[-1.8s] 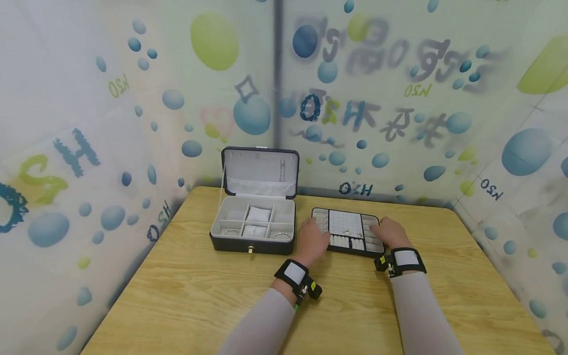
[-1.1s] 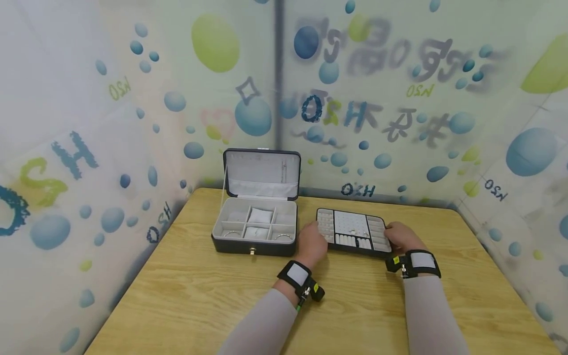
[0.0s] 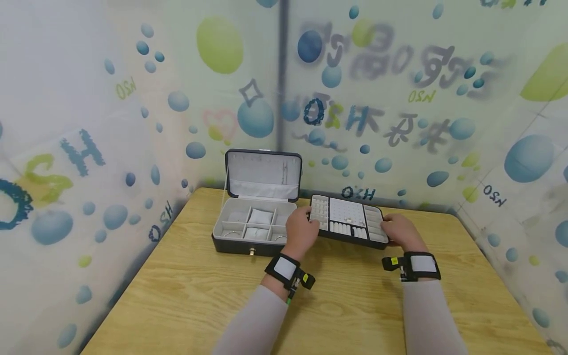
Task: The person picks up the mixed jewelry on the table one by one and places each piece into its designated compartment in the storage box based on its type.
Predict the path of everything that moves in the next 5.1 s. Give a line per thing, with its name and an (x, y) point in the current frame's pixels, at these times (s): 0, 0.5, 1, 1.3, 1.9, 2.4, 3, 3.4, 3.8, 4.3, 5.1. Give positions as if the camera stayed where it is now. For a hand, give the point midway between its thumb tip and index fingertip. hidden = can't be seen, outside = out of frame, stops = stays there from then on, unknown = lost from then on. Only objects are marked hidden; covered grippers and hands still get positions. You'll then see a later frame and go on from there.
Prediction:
jewelry tray with white compartments: (348, 219) (332, 214) (308, 214) (296, 214) (277, 215) (264, 216) (259, 216) stops
left hand: (307, 214) (291, 210) (267, 210) (255, 214) (235, 215) (221, 210) (216, 213) (216, 214) (222, 216) (215, 217) (214, 219)
right hand: (379, 224) (364, 219) (341, 215) (329, 211) (308, 221) (293, 226) (288, 231) (286, 226) (284, 226) (289, 225) (290, 224)

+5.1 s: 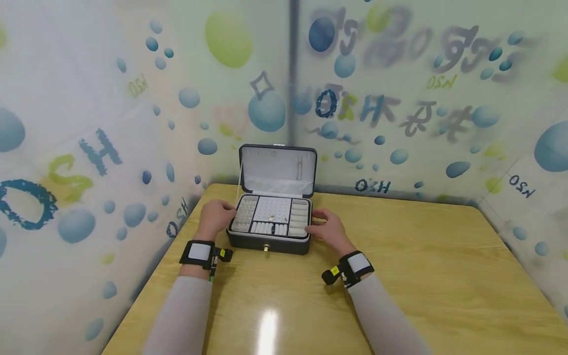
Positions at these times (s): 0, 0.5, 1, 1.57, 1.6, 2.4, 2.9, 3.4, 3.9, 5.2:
dark blue jewelry box lid: (278, 171) (278, 171) (278, 171) (277, 171) (277, 171) (275, 173) (273, 178) (269, 190) (268, 198) (267, 211)
left hand: (227, 215) (228, 189) (227, 184) (235, 184) stops
right hand: (303, 220) (318, 198) (312, 196) (309, 197) (309, 197) (310, 194) (311, 194) (309, 199) (308, 204) (303, 220)

